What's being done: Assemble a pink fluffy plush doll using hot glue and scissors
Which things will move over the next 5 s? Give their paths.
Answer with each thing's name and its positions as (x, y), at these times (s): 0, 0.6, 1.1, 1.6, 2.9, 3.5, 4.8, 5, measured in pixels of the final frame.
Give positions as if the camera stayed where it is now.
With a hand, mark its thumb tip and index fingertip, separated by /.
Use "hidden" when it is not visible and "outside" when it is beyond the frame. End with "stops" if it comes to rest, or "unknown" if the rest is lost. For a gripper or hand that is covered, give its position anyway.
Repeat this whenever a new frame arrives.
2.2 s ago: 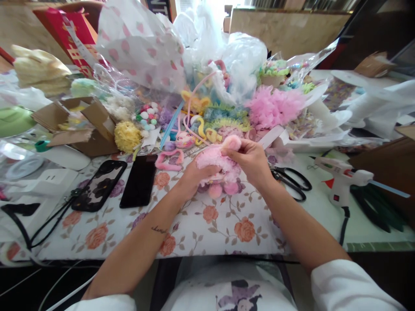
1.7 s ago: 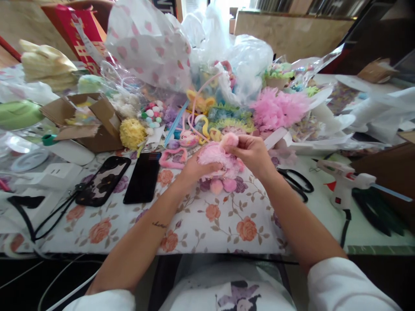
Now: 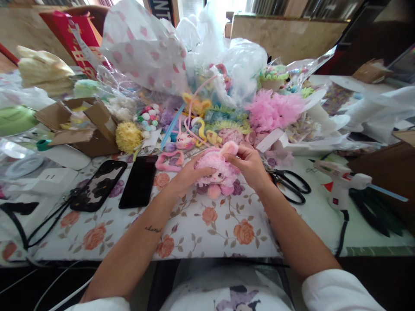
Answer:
pink fluffy plush doll: (216, 171) (217, 171) (216, 164) (217, 165) (219, 168) (220, 169) (218, 163) (217, 163)
pink plush ear piece: (230, 149) (231, 152) (237, 173) (238, 170) (240, 157) (238, 159) (252, 167) (259, 165)
left hand: (218, 169)/(217, 149) (219, 170)/(215, 152) (218, 182)/(212, 144) (219, 183)/(214, 145) (219, 185)/(213, 147) (219, 183)/(215, 149) (217, 184)/(208, 144) (217, 184)/(208, 143)
right hand: (224, 155)/(224, 157) (225, 158)/(225, 159) (233, 172)/(229, 170) (233, 171)/(232, 171) (237, 160)/(234, 158) (235, 162)/(232, 162) (252, 171)/(244, 174) (258, 168)/(251, 169)

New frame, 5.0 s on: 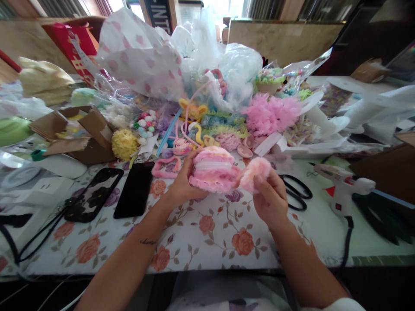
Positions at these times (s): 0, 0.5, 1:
pink plush ear piece: (255, 173) (257, 174) (244, 177)
right hand: (254, 176)/(247, 176) (255, 179)/(247, 175) (241, 183)/(234, 185)

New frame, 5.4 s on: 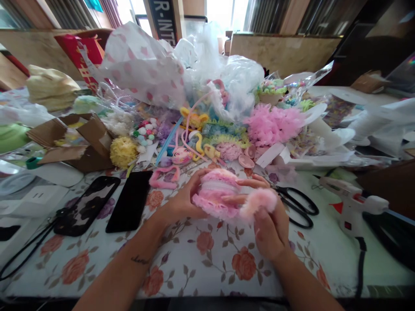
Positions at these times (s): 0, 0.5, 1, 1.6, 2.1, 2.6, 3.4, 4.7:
pink fluffy plush doll: (218, 194) (219, 195) (218, 193) (219, 193) (220, 193) (216, 191) (217, 192) (209, 190)
pink plush ear piece: (259, 203) (277, 179) (250, 188) (239, 191) (236, 175) (233, 171) (232, 174) (226, 168)
left hand: (215, 217)/(214, 172) (212, 218)/(213, 171) (213, 214)/(213, 170) (213, 211)/(213, 169) (218, 194)/(215, 173) (217, 189)/(211, 172) (219, 193)/(212, 170) (204, 187)/(207, 174)
right hand: (253, 207)/(235, 193) (273, 183)/(263, 177) (243, 194)/(242, 192) (235, 195)/(232, 198) (232, 179)/(230, 182) (229, 176)/(226, 178) (227, 181)/(225, 180) (218, 175)/(220, 178)

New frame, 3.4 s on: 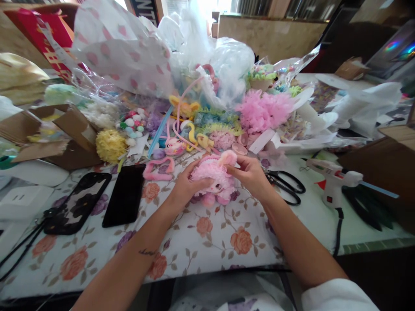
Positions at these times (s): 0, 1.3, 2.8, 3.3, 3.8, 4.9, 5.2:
pink fluffy plush doll: (213, 179) (205, 176) (205, 179) (190, 158) (192, 157) (196, 159) (197, 163)
pink plush ear piece: (227, 159) (221, 152) (218, 157) (232, 148) (237, 168) (219, 187) (219, 187)
left hand: (215, 179)/(207, 159) (200, 173)/(202, 162) (207, 175)/(200, 157) (188, 166)/(176, 145) (190, 166)/(184, 149) (187, 165)/(187, 163) (189, 166)/(189, 164)
right hand: (222, 166)/(220, 166) (214, 161)/(215, 163) (217, 165)/(215, 168) (225, 153)/(225, 153) (231, 178)/(228, 174) (225, 168)/(223, 161) (198, 164)/(200, 141)

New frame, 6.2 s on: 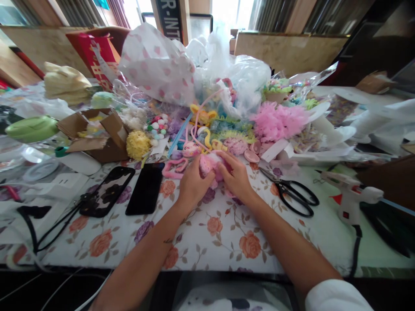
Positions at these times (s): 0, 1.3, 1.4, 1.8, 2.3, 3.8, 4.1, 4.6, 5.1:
black-handled scissors: (287, 189) (287, 189) (287, 189) (287, 189) (287, 189) (301, 192) (230, 197) (225, 192) (224, 191)
left hand: (211, 171)/(203, 153) (205, 169)/(210, 157) (206, 169)/(210, 156) (206, 169)/(209, 156) (207, 170)/(209, 156) (202, 164)/(200, 162) (199, 162)/(196, 160) (200, 161)/(198, 161) (203, 162)/(199, 160)
right hand: (219, 163)/(214, 152) (215, 166)/(216, 157) (215, 166)/(216, 156) (216, 165)/(215, 156) (213, 167)/(216, 156) (292, 201)/(289, 199) (241, 190)/(234, 217) (238, 186)/(234, 219) (238, 183)/(234, 216)

